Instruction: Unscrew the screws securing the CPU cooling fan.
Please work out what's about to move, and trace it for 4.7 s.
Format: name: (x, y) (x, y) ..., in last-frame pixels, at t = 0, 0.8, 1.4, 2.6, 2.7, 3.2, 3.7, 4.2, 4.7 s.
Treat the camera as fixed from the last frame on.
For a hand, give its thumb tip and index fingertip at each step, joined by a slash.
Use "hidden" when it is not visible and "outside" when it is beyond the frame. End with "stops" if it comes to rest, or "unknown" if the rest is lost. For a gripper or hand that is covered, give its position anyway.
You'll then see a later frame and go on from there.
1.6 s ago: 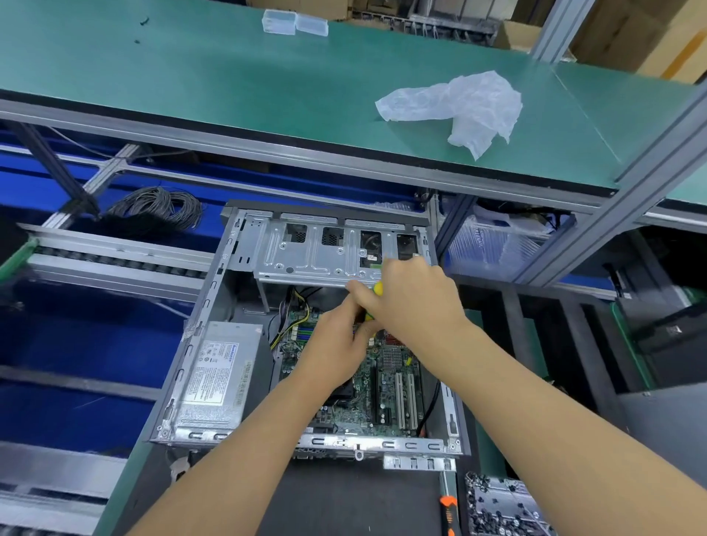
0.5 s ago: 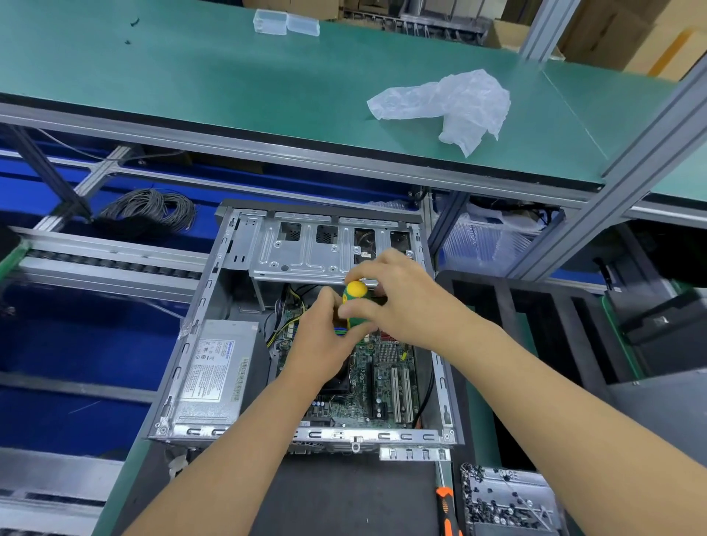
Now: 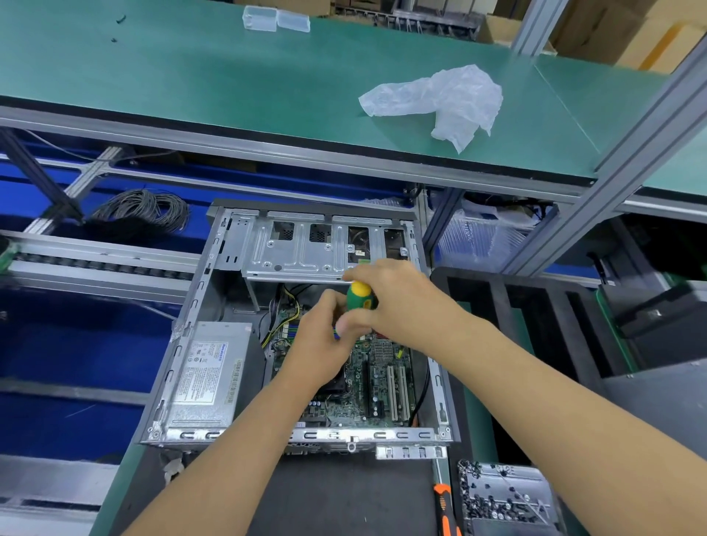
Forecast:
green and yellow screwdriver: (357, 304) (356, 322) (349, 333) (348, 324) (352, 331) stops
left hand: (365, 323)/(351, 315) (360, 391)/(342, 323) (361, 380)/(337, 324) (357, 377)/(337, 328) stops
right hand: (334, 318)/(349, 286) (329, 308)/(365, 287) (320, 318)/(365, 314) (341, 327)/(343, 301) (307, 320)/(361, 317) (306, 318)/(353, 313) (304, 302)/(354, 308) (323, 321)/(365, 312) (319, 310)/(348, 317)

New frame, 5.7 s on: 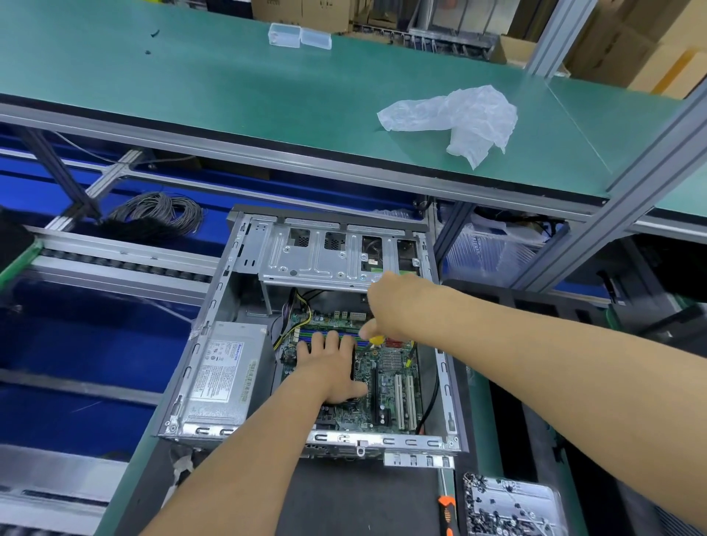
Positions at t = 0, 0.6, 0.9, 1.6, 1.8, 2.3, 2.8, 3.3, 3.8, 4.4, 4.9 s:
green and yellow screwdriver: (377, 338) (367, 329) (368, 336) (367, 330) (371, 331) (364, 338) (363, 332) (366, 336) (360, 338) (358, 332) (358, 341)
right hand: (366, 331)/(395, 319) (348, 314)/(374, 297) (353, 320)/(376, 307) (363, 346)/(355, 306) (370, 316)/(379, 305) (369, 342)/(352, 318) (350, 337)/(354, 313) (360, 332)/(362, 312) (354, 333)/(352, 314) (353, 335)/(345, 307) (353, 337)/(340, 317)

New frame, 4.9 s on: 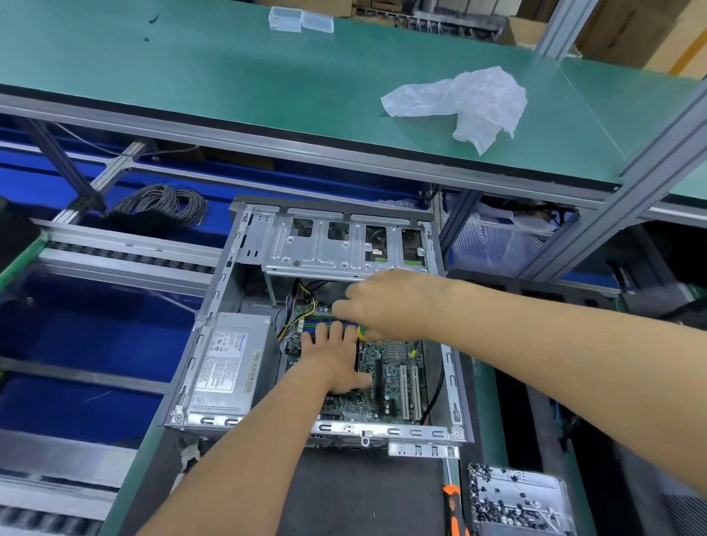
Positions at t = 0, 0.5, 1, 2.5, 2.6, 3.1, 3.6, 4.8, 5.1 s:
green and yellow screwdriver: (362, 332) (414, 332) (393, 334) (367, 352) (363, 356) (369, 359) (366, 369) (369, 359) (365, 363)
left hand: (372, 378)/(349, 323) (376, 355)/(382, 346) (372, 368)/(372, 365) (355, 397)/(358, 334) (353, 395)/(359, 339) (348, 392)/(353, 336) stops
right hand: (357, 327)/(344, 308) (407, 326)/(422, 319) (378, 327)/(407, 316) (339, 322)/(383, 314) (353, 329)/(367, 316) (358, 338)/(367, 322) (353, 347)/(361, 328) (354, 377)/(368, 338) (364, 362)/(359, 333)

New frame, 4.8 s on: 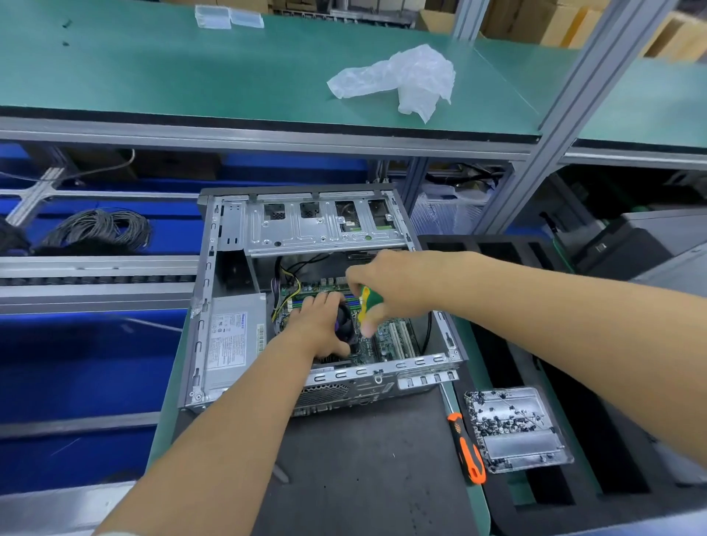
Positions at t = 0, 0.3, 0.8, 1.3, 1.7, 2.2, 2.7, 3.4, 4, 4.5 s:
right hand: (358, 323)/(363, 289) (364, 310)/(353, 288) (366, 305)/(349, 295) (360, 308)/(351, 284) (357, 306)/(356, 288) (360, 300)/(358, 284) (362, 315)/(351, 290) (358, 313)/(399, 286) (353, 304)/(354, 288) (359, 309)/(370, 283)

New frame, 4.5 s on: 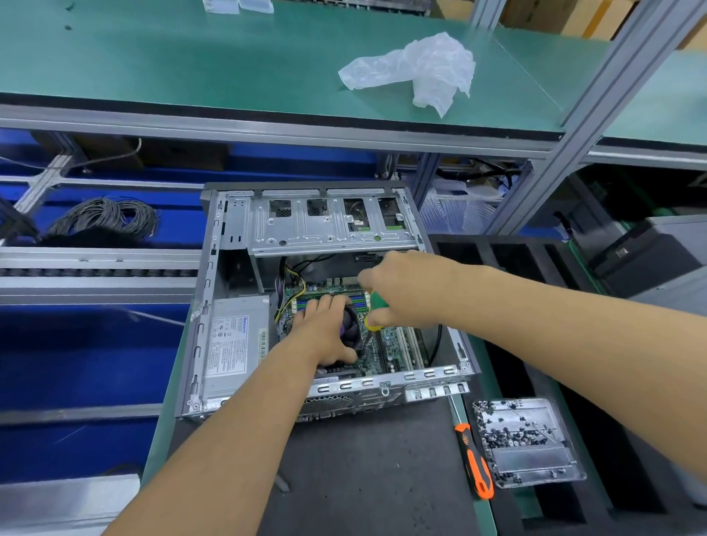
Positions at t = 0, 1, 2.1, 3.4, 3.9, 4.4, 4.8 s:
left hand: (356, 355)/(348, 301) (356, 355)/(344, 302) (391, 324)/(374, 318) (364, 343)/(351, 293) (352, 350)/(349, 305) (354, 349)/(345, 307) (376, 332)/(380, 320)
right hand: (366, 316)/(378, 289) (370, 317)/(359, 303) (378, 297)/(376, 281) (366, 308)/(389, 280) (356, 302)/(367, 284) (375, 299)/(361, 289) (356, 314)/(363, 284)

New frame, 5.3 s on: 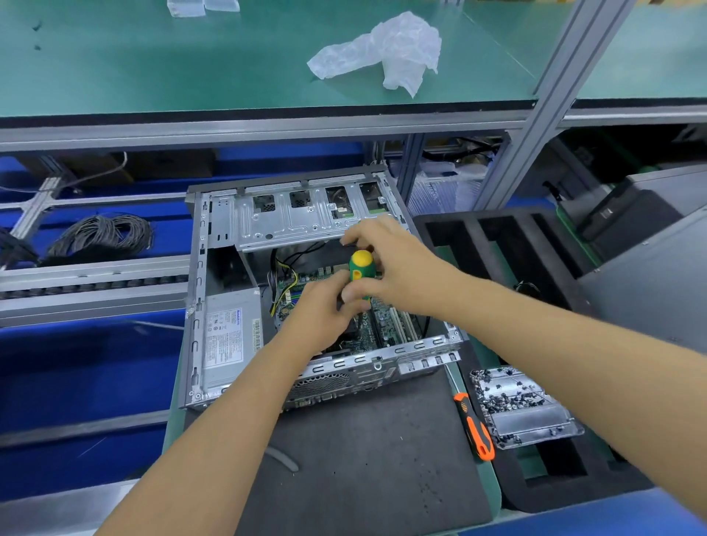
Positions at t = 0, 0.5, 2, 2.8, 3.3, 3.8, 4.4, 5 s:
left hand: (366, 302)/(356, 300) (355, 301)/(358, 284) (368, 298)/(358, 279) (366, 301)/(354, 293) (373, 302)/(355, 285) stops
right hand: (341, 292)/(342, 247) (339, 271)/(329, 251) (349, 270)/(350, 242) (337, 280)/(348, 246) (340, 277)/(349, 244) (328, 291)/(335, 253) (336, 277)/(349, 253) (337, 281)/(333, 252)

